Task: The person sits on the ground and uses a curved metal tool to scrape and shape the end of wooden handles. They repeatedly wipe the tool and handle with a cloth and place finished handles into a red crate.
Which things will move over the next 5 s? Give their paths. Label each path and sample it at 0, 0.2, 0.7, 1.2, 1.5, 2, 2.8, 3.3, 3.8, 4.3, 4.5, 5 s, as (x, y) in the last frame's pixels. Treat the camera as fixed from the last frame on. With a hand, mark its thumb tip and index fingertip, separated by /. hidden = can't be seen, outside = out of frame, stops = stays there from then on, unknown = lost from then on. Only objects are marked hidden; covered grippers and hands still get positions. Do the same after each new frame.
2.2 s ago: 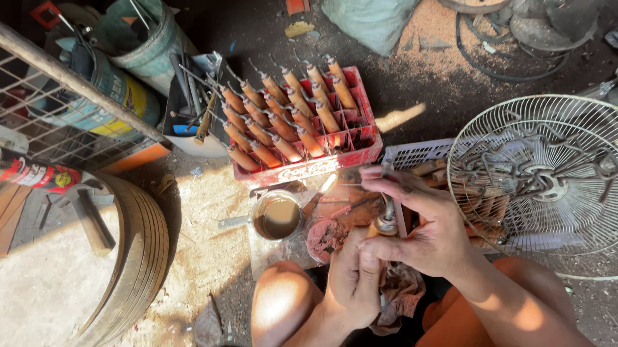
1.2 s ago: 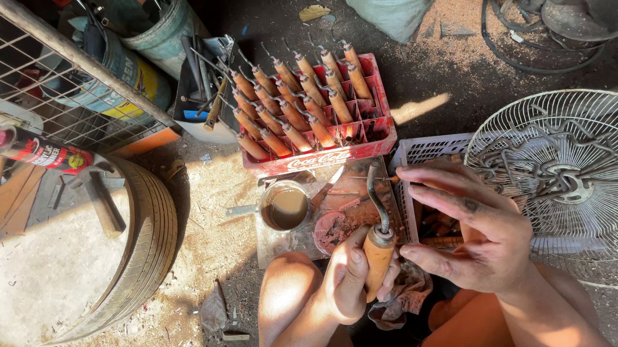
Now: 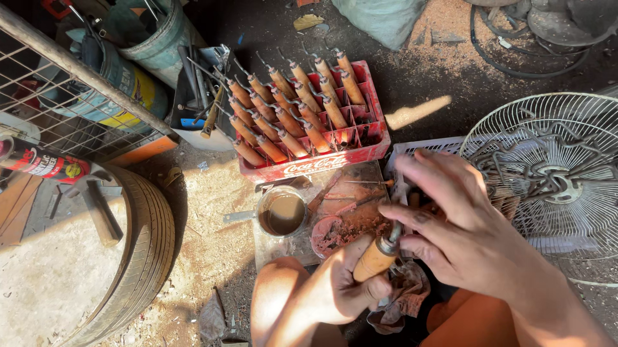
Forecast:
wooden handle with metal ferrule: (373, 261) (362, 257) (346, 255) (308, 250) (305, 242) (302, 243) (307, 244) (337, 256) (346, 252) (345, 254) (346, 254) (351, 247)
curved metal shank: (398, 220) (399, 251) (395, 263) (465, 211) (400, 215) hidden hidden (431, 239) (418, 252) (413, 248) (423, 250) (416, 250)
left hand: (389, 285)/(382, 270) (377, 283)/(356, 250) (341, 251)/(340, 245) (315, 245)/(302, 246) (310, 239)/(294, 244) (304, 245)/(295, 237) (306, 253)/(299, 240) (357, 253)/(340, 247) (366, 252)/(347, 247) (353, 259)/(346, 248) (352, 262)/(346, 248) (344, 260)/(349, 235)
right hand: (401, 247)/(390, 215) (412, 266)/(401, 248) (439, 267)/(421, 254) (482, 219)/(483, 241) (422, 229)/(430, 235) (383, 211)/(386, 212) (391, 201)/(398, 202) (444, 249)/(439, 242) (448, 268)/(476, 265) (440, 261)/(465, 258) (450, 263)/(462, 257) (454, 272)/(475, 272)

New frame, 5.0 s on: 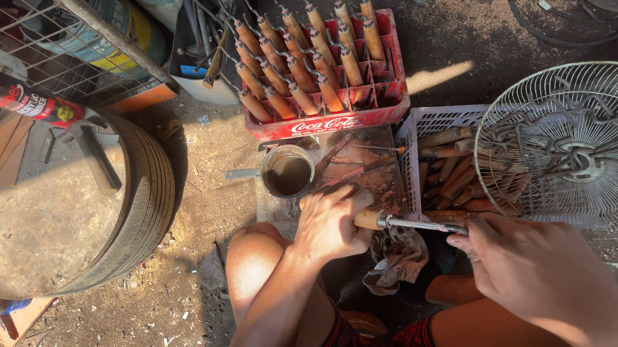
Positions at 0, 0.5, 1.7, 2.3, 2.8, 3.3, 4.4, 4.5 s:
wooden handle with metal ferrule: (366, 219) (361, 229) (365, 225) (363, 240) (275, 201) (254, 194) (324, 205) (324, 206)
curved metal shank: (433, 226) (395, 231) (412, 231) (412, 253) (382, 166) hidden hidden hidden
left hand: (357, 232)/(364, 206) (364, 238)/(376, 209) (366, 232)/(365, 216) (356, 250)/(358, 229) (290, 193)/(274, 202) (270, 181)/(260, 194) (338, 201)/(330, 196) (338, 203)/(332, 194)
right hand: (473, 250)/(495, 251) (419, 246)/(421, 229) (428, 250)/(424, 199) (431, 274)/(453, 272) (394, 173)/(405, 178) (314, 167)/(313, 165) (350, 210)/(341, 204) (351, 209)/(342, 203)

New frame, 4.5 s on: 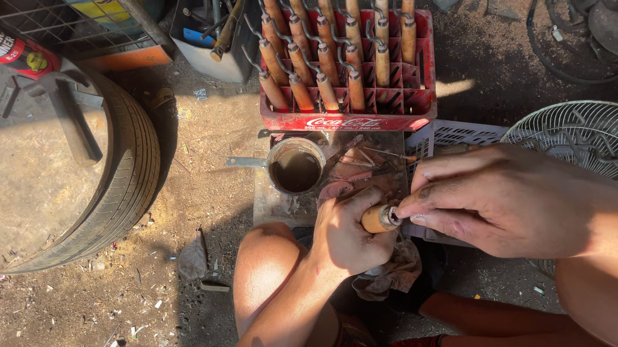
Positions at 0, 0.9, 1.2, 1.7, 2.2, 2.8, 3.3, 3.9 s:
wooden handle with metal ferrule: (378, 219) (354, 211) (348, 207) (377, 216) (410, 225) (404, 237) (403, 244) (401, 235)
curved metal shank: hidden (382, 169) (379, 173) (476, 200) (477, 225) (439, 238) (425, 245) (429, 236)
left hand: (394, 217)/(389, 207) (371, 205)/(362, 197) (361, 210)/(358, 191) (393, 215)/(383, 203) (418, 228)/(418, 208) (406, 242)/(410, 225) (409, 257)/(410, 247) (408, 245)/(399, 232)
right hand: (421, 229)/(402, 219) (393, 170)/(396, 160) (391, 180)/(386, 168) (515, 187)/(486, 173) (515, 243)/(532, 240) (477, 253)/(474, 241) (462, 266)/(453, 247) (460, 255)/(461, 241)

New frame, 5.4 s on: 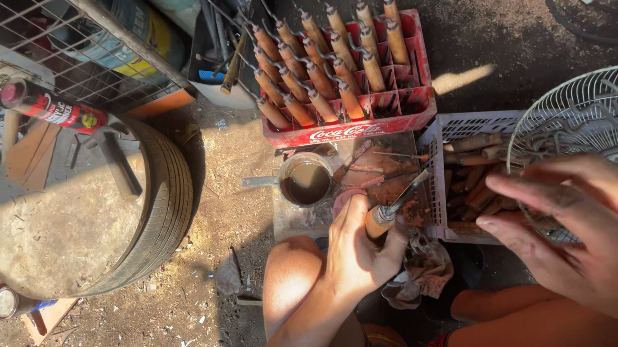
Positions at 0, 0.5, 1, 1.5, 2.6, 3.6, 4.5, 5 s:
wooden handle with metal ferrule: (378, 223) (409, 231) (417, 233) (413, 232) (416, 237) (418, 235) (413, 228) (423, 237)
curved metal shank: (408, 193) (427, 187) (430, 180) (425, 180) (418, 185) (409, 185) (404, 181) (418, 177)
left hand: (398, 218)/(375, 213) (442, 234)/(413, 208) (435, 236)/(410, 216) (432, 233)/(406, 213) (451, 248)/(417, 218) (435, 237)/(414, 207) (439, 226)/(417, 205) (449, 250)/(424, 211)
right hand: (482, 231)/(486, 174) (419, 253)/(414, 186) (432, 258)/(429, 215) (433, 251)/(430, 230) (431, 258)/(448, 225) (437, 240)/(462, 222) (434, 224)/(428, 214) (447, 245)/(464, 215)

